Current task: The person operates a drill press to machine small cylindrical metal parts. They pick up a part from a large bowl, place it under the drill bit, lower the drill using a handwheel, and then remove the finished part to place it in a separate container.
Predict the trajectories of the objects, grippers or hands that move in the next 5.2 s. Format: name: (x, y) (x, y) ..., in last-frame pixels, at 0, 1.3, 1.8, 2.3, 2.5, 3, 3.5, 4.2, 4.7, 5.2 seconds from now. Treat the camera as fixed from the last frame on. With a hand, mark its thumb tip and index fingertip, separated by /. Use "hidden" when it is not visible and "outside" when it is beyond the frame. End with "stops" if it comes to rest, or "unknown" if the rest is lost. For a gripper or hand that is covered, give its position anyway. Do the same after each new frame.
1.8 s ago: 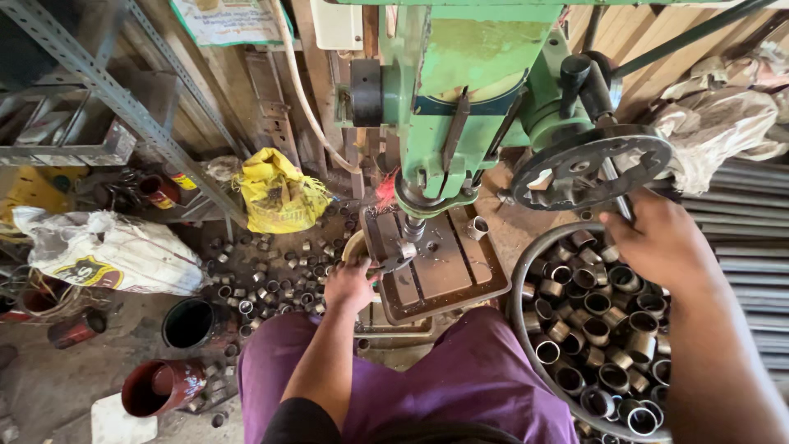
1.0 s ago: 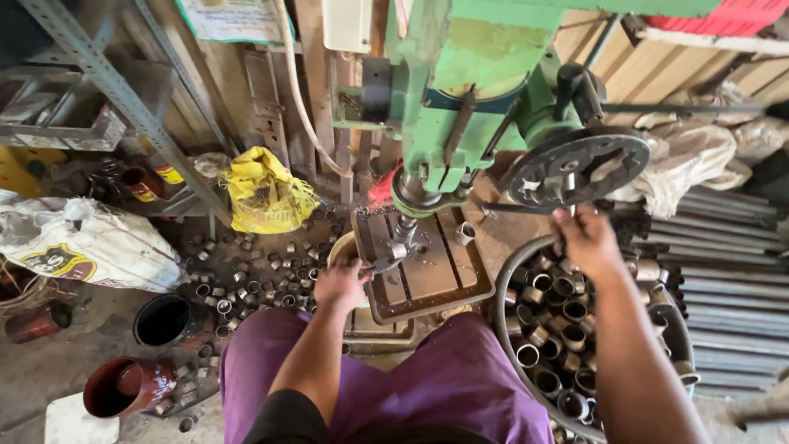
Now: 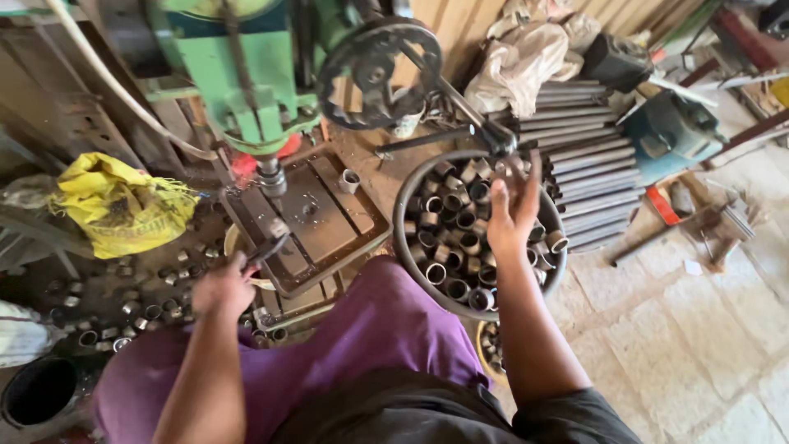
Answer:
black drill press handwheel with feed levers: (377, 74) (377, 74) (377, 74) (377, 74) (377, 74) (417, 95) (421, 99) (423, 97) stops
metal pliers: (261, 255) (318, 277) (331, 274) (302, 263) (283, 258) (281, 250) stops
short steel sleeve: hidden (406, 243) (372, 252) (323, 240) (299, 231) stops
left hand: (248, 274)/(240, 265) (298, 299)/(306, 286) (311, 292)/(314, 279) (291, 276)/(278, 261) (275, 268)/(263, 251) stops
right hand: (498, 183)/(535, 154) (422, 227)/(409, 229) (382, 233)/(376, 238) (392, 219)/(391, 207) (435, 206)/(437, 194) (449, 145)/(456, 129) (467, 141)/(470, 124) (439, 151)/(439, 150) (437, 151)/(437, 149) (432, 148)/(430, 145)

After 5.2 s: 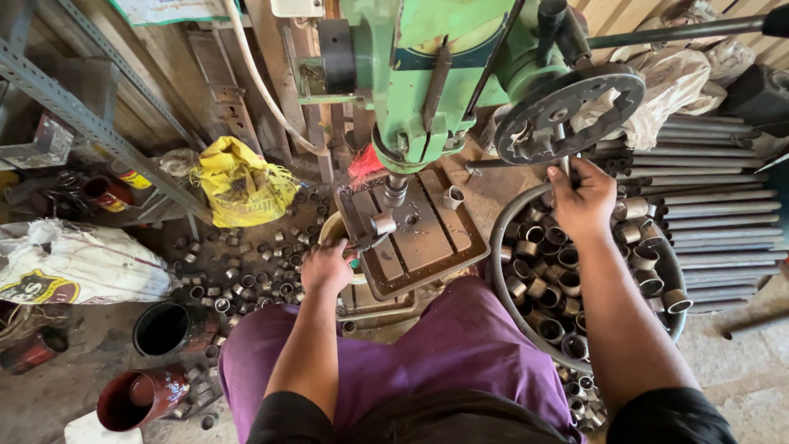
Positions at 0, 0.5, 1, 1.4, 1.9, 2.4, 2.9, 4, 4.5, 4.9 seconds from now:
metal pliers: (365, 244) (364, 245) (363, 245) (363, 242) (364, 241) (365, 242) (355, 237) (263, 273) (362, 272) (417, 277)
short steel sleeve: hidden hidden hidden hidden hidden hidden hidden (614, 277) (548, 256) (464, 265)
left hand: (353, 257)/(346, 243) (352, 257)/(345, 243) (353, 254)/(345, 244) (351, 254)/(341, 248) (353, 252)/(344, 238) (354, 255)/(345, 242) (346, 252)/(338, 246) (277, 297)/(240, 266) (345, 287)/(353, 275) (392, 297)/(402, 286)
right hand: (551, 168)/(548, 165) (567, 136)/(550, 136) (573, 18)/outside (644, 85)/(600, 97) (566, 161)/(574, 163) (544, 161)/(550, 159) (661, 174)/outside (594, 284)/(635, 275) (556, 261)/(569, 245) (475, 269)/(478, 252)

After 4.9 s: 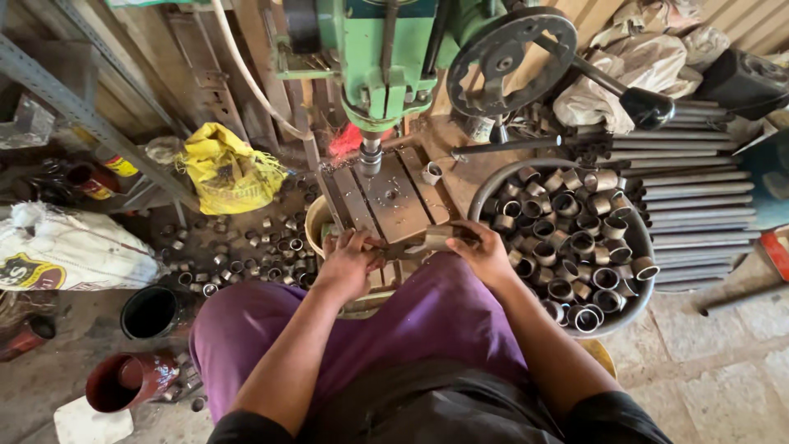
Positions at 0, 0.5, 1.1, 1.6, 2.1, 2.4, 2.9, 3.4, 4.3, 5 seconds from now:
black drill press handwheel with feed levers: (510, 63) (510, 63) (512, 74) (527, 79) (526, 84) (521, 84) (514, 82) (522, 82) (528, 90) (517, 83)
metal pliers: (394, 250) (385, 250) (347, 223) stops
short steel sleeve: (439, 238) (410, 231) (367, 206) stops
left hand: (370, 270)/(380, 259) (364, 258)/(366, 247) (339, 232)/(330, 221) (336, 230)/(327, 221) (337, 231)/(327, 225) (337, 230)/(329, 223) (337, 230)/(326, 222) (336, 231)/(326, 222) (334, 234)/(326, 227) (331, 230)/(325, 221)
right hand: (449, 241)/(453, 226) (439, 229)/(440, 220) (633, 89)/(653, 73) (570, 143)/(568, 135) (527, 141)/(526, 142) (527, 140)/(526, 137) (520, 136)/(521, 130) (520, 134)/(524, 123) outside (530, 134)/(529, 131)

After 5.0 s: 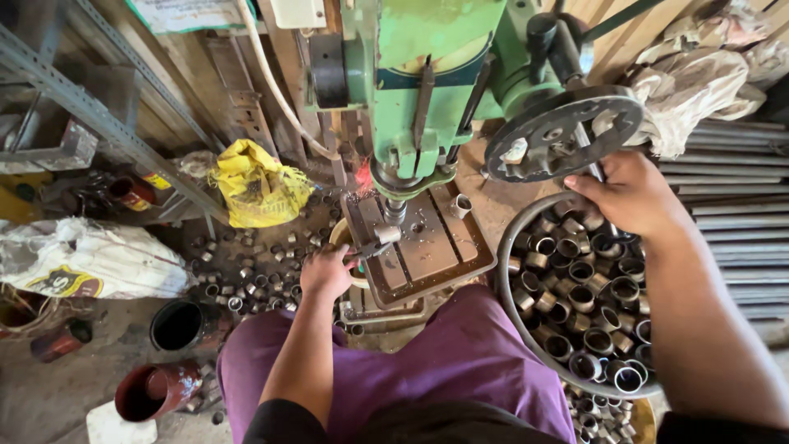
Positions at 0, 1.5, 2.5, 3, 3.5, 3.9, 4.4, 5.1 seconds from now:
metal pliers: (369, 252) (357, 250) (363, 267) (426, 283) (416, 279) (371, 261) (370, 250) (371, 251)
short steel sleeve: hidden hidden (530, 263) (461, 248) (441, 254) (389, 244) (389, 234) (389, 232)
left hand: (354, 261)/(348, 250) (342, 268)/(339, 259) (338, 302)/(353, 282) (399, 321)/(398, 314) (404, 313)/(400, 306) (360, 272)/(350, 266) (361, 259)/(351, 252) (359, 261)/(352, 250)
right hand: (572, 182)/(570, 177) (678, 237)/(771, 200) (547, 260)/(532, 251) (477, 250)/(455, 244) (453, 260)/(430, 251) (498, 260)/(494, 245) (636, 161)/(633, 161) (591, 186)/(590, 182)

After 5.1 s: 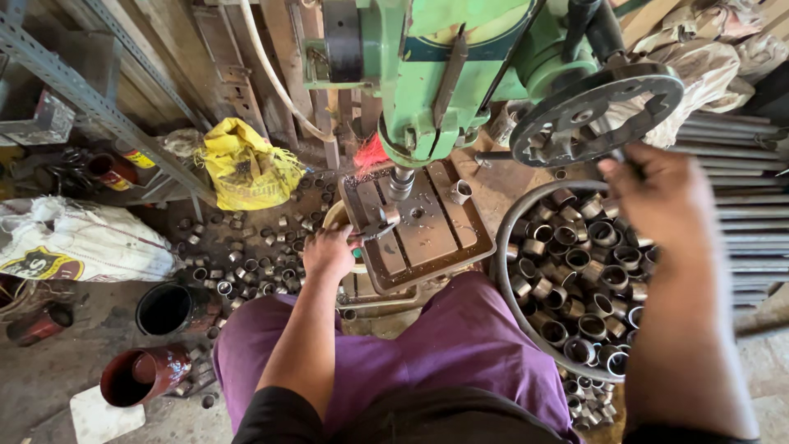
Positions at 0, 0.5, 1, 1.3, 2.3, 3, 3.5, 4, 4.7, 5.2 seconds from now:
right hand: (605, 167)/(604, 164) (583, 167)/(587, 164) (579, 164)/(582, 160) (576, 161)/(579, 157) (571, 161)/(571, 163) (600, 104)/(580, 106) (608, 20)/outside (646, 122)/(626, 106) (589, 152)/(584, 143) (582, 158)/(580, 151)

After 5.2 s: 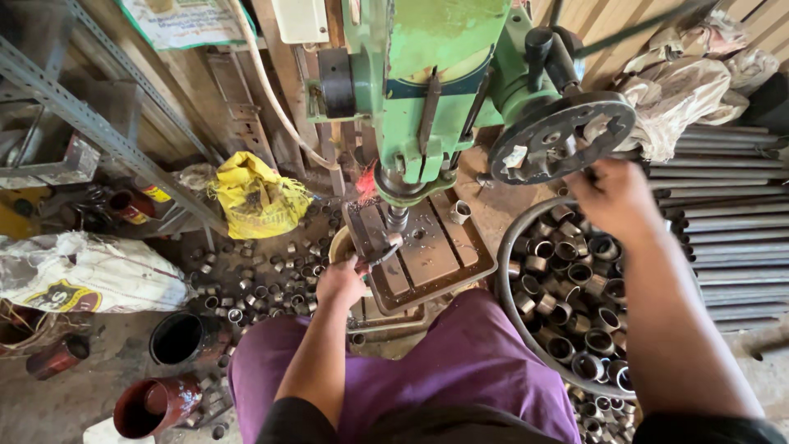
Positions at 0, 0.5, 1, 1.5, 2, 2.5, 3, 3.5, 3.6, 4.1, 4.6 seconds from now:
metal pliers: (378, 257) (376, 253) (345, 259) (260, 289) (421, 292) (421, 300) (387, 274) (376, 255) stops
short steel sleeve: (394, 239) (391, 234) (363, 236) hidden hidden hidden hidden hidden hidden hidden hidden
short steel sleeve: hidden hidden hidden (566, 291) (498, 280) (454, 289) (410, 261) (391, 237) stops
left hand: (363, 269)/(357, 254) (360, 279)/(359, 264) (332, 284)/(327, 270) (257, 316)/(255, 300) (389, 313)/(400, 290) (389, 329)/(399, 305) (372, 290)/(366, 269) (365, 265)/(359, 252) stops
right hand: (569, 179)/(566, 172) (673, 183)/outside (574, 289)/(582, 286) (562, 289)/(564, 280) (509, 280)/(501, 268) (468, 282)/(455, 276) (500, 260)/(499, 244) (640, 164)/(647, 142) (616, 177)/(618, 168) (611, 184)/(611, 170) (568, 189)/(580, 170)

